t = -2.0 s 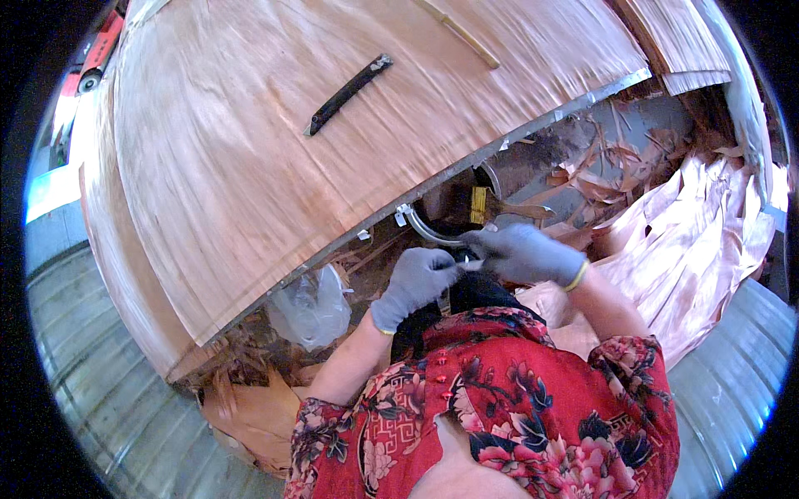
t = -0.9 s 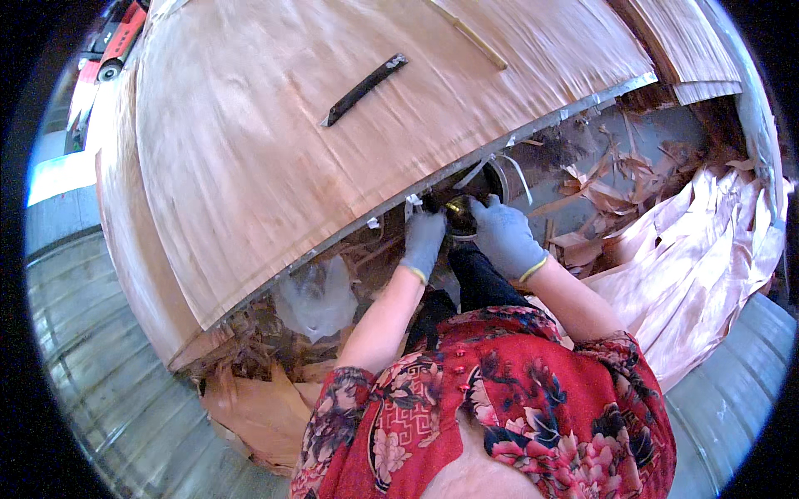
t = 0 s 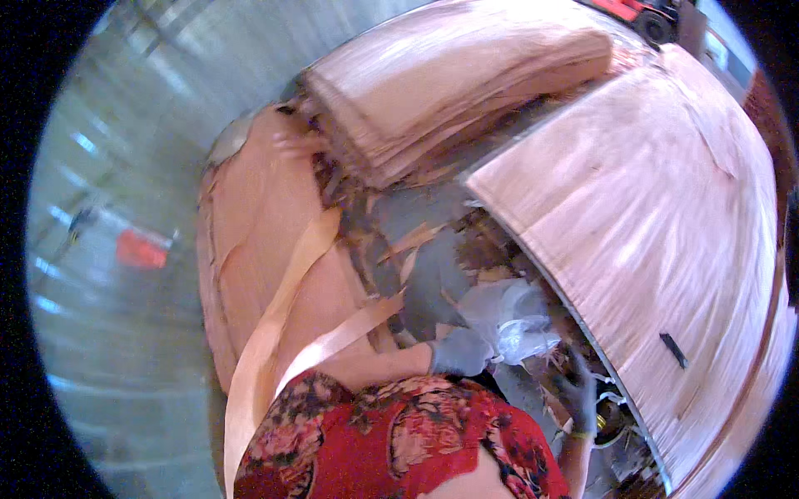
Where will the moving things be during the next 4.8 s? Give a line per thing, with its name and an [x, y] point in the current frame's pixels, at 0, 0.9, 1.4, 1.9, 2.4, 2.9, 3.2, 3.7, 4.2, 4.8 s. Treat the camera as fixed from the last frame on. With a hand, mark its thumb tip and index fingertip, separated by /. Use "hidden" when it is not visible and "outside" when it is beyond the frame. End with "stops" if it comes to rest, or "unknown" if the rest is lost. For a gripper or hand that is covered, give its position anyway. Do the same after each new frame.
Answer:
black utility knife: [674, 351] [674, 351] [674, 351] [674, 351] [674, 351] [662, 351] [656, 377] [660, 287] [618, 96] [637, 53]
white tape strip: [483, 339] [391, 172] [398, 128] [511, 103] [618, 162] stops
left hand: [481, 361]/[479, 358] [351, 142]/[346, 148] [395, 106]/[393, 113] [439, 87]/[441, 94] [527, 95]/[540, 89] [581, 128]/[599, 118] [579, 132]/[600, 122] [577, 140]/[598, 134] [573, 86]/[588, 91] [544, 50]/[543, 54]
right hand: [557, 373]/[567, 346] [477, 209]/[486, 210] [394, 108]/[398, 106] [545, 91]/[546, 89] [629, 354]/[638, 365] [641, 367]/[651, 379] [632, 391]/[633, 398] [667, 324]/[667, 336] [641, 127]/[635, 124] [632, 57]/[639, 62]

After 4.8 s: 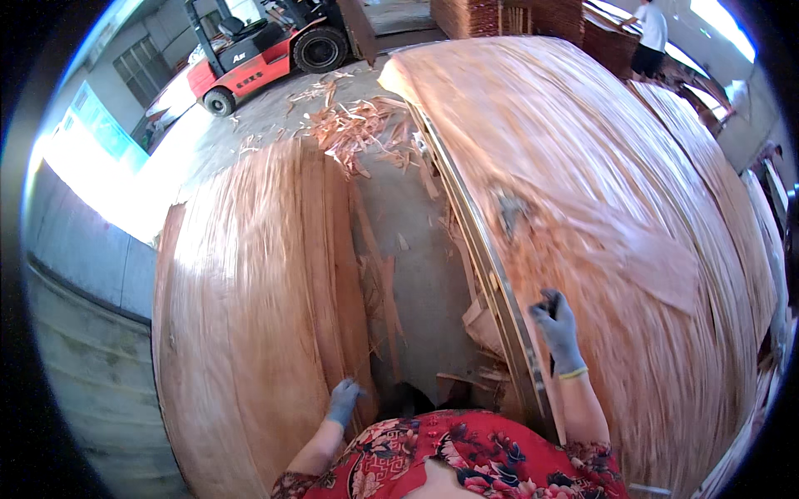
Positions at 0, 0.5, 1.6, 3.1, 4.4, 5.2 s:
black utility knife: [549, 306] [465, 195] [432, 114] [463, 259] [645, 242] [612, 88]
long veneer strip: [393, 79] [393, 79] [375, 99] [380, 60] hidden hidden
wide veneer patch piece: [630, 253] [630, 253] [630, 253] [630, 253] [609, 263] [577, 125]
left hand: [359, 386]/[361, 384] [343, 266]/[346, 269] [357, 109]/[353, 109] [364, 79]/[361, 82] [316, 168]/[298, 147] [519, 189]/[545, 161]
right hand: [533, 310]/[542, 292] [465, 214]/[477, 196] [444, 144]/[455, 143] [458, 272]/[469, 279] [628, 250]/[630, 240] [616, 126]/[628, 137]

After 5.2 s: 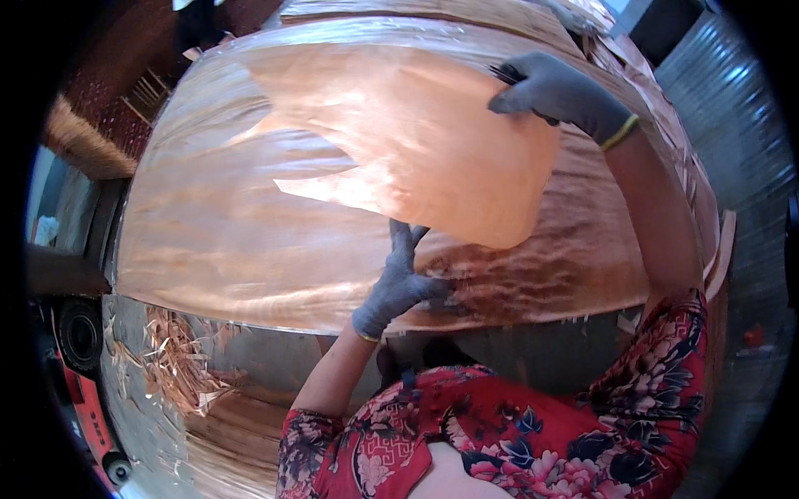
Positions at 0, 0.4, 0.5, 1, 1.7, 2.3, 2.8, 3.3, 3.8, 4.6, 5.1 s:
black utility knife: [512, 77] [561, 171] [551, 215] [535, 368] [503, 224] [565, 182] [516, 302] [528, 313] [528, 310] [532, 295] [457, 288]
wide veneer patch piece: [418, 143] [442, 188] [428, 216] [418, 265] [407, 271] [436, 208] [413, 257] [408, 282] [415, 282] [415, 278] [400, 287]
left hand: [449, 282]/[414, 215] [378, 215]/[389, 215] [365, 246]/[372, 249] [399, 298]/[405, 309] [410, 317]/[400, 310] [351, 195]/[370, 177] [371, 291]/[379, 281] [355, 317]/[361, 306] [354, 322]/[361, 309] [370, 312]/[320, 301] [367, 311]/[312, 309]
right hand: [491, 105]/[503, 101] [479, 109]/[486, 96] [511, 181]/[514, 178] [541, 327]/[526, 330] [499, 235]/[502, 204] [544, 180]/[548, 172] [514, 299]/[513, 291] [525, 311]/[523, 306] [523, 310]/[523, 305] [528, 299]/[529, 295] [442, 284]/[440, 282]

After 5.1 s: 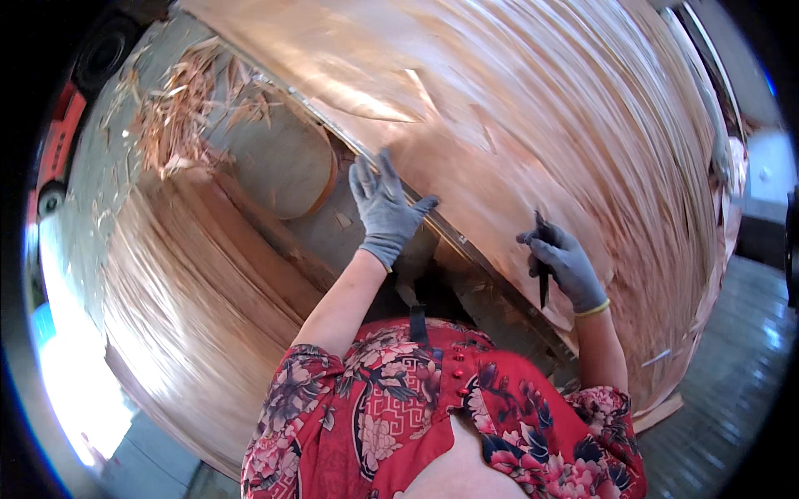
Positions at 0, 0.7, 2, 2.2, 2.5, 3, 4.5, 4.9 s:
black utility knife: [542, 256] [409, 153] [443, 166] [484, 174] [485, 177] [538, 211] [541, 317] [530, 336]
left hand: [435, 198]/[388, 150] [433, 203]/[413, 174] [434, 208]/[407, 181] [433, 204]/[405, 179] [474, 207]/[447, 164] [479, 212]/[452, 159] [533, 256]/[545, 216] [536, 255]/[544, 214]
right hand: [536, 242]/[529, 237] [416, 158]/[425, 149] [473, 168]/[470, 166] [506, 179]/[504, 178] [512, 183]/[511, 181] [555, 224]/[557, 222] [536, 329]/[542, 330] [525, 350]/[530, 346]

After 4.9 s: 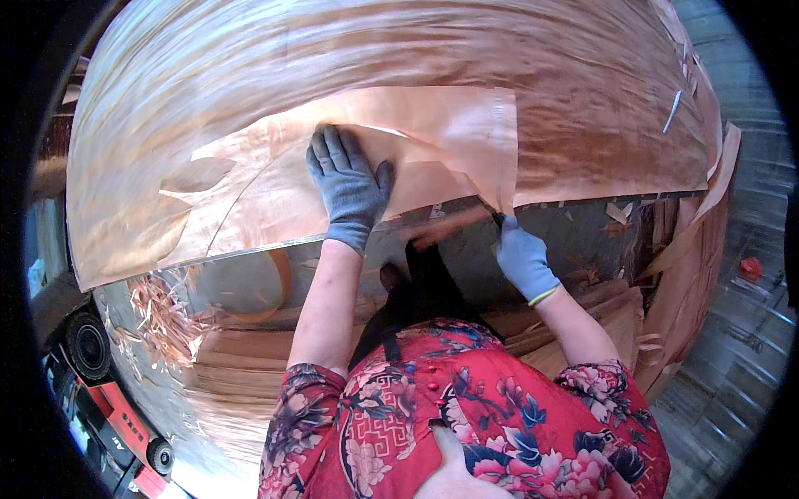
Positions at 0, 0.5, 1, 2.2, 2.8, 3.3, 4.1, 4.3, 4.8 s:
black utility knife: [498, 221] [537, 150] [489, 66] [516, 238] [508, 157] [479, 83] stops
white tape strip: [672, 112] [672, 112] [672, 112] [672, 112] [672, 112] [672, 112] [672, 112] [672, 112] [648, 112]
jagged veneer offcut: [443, 115] [431, 114] [364, 105] [672, 170] stops
right hand: [507, 238]/[508, 230] [511, 146]/[528, 143] [465, 44]/[470, 37] [506, 230]/[494, 228] [501, 156]/[499, 144] [455, 86]/[449, 60] [613, 195]/[616, 186] [643, 165]/[646, 160] [663, 94]/[667, 107]

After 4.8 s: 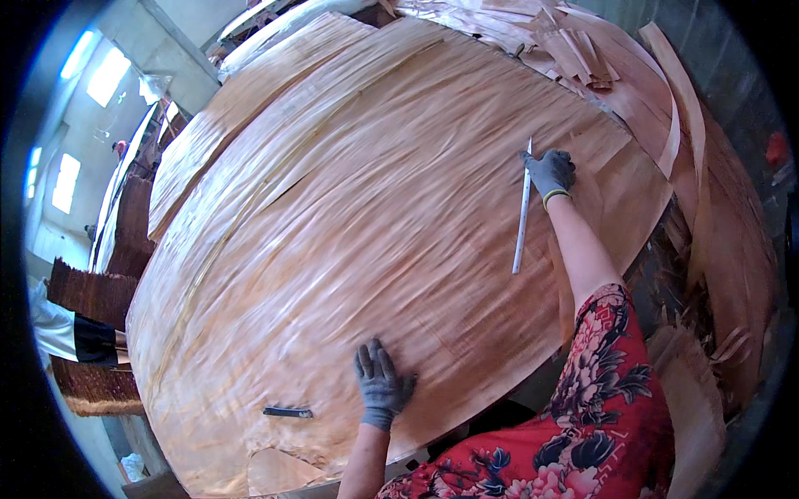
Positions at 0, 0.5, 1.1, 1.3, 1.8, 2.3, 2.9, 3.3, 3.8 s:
white tape strip: [523, 208] [524, 204] [386, 365] [388, 422] [352, 458] [343, 464] [332, 467] [337, 461] [335, 456]
left hand: [411, 373]/[381, 342] [421, 372]/[395, 342] [436, 387]/[403, 362] [386, 453]/[349, 451] [333, 476]/outside [337, 473]/[312, 492] [339, 473]/[316, 482] [350, 474]/[324, 478] [356, 458]/[338, 450]
right hand: [528, 156]/[550, 161] [510, 156]/[508, 154] [393, 359]/[402, 353] [395, 412]/[405, 410] [356, 449]/[357, 448] [345, 454]/[347, 454] [335, 461]/[336, 451] [338, 454]/[340, 441] [340, 442]/[344, 433]

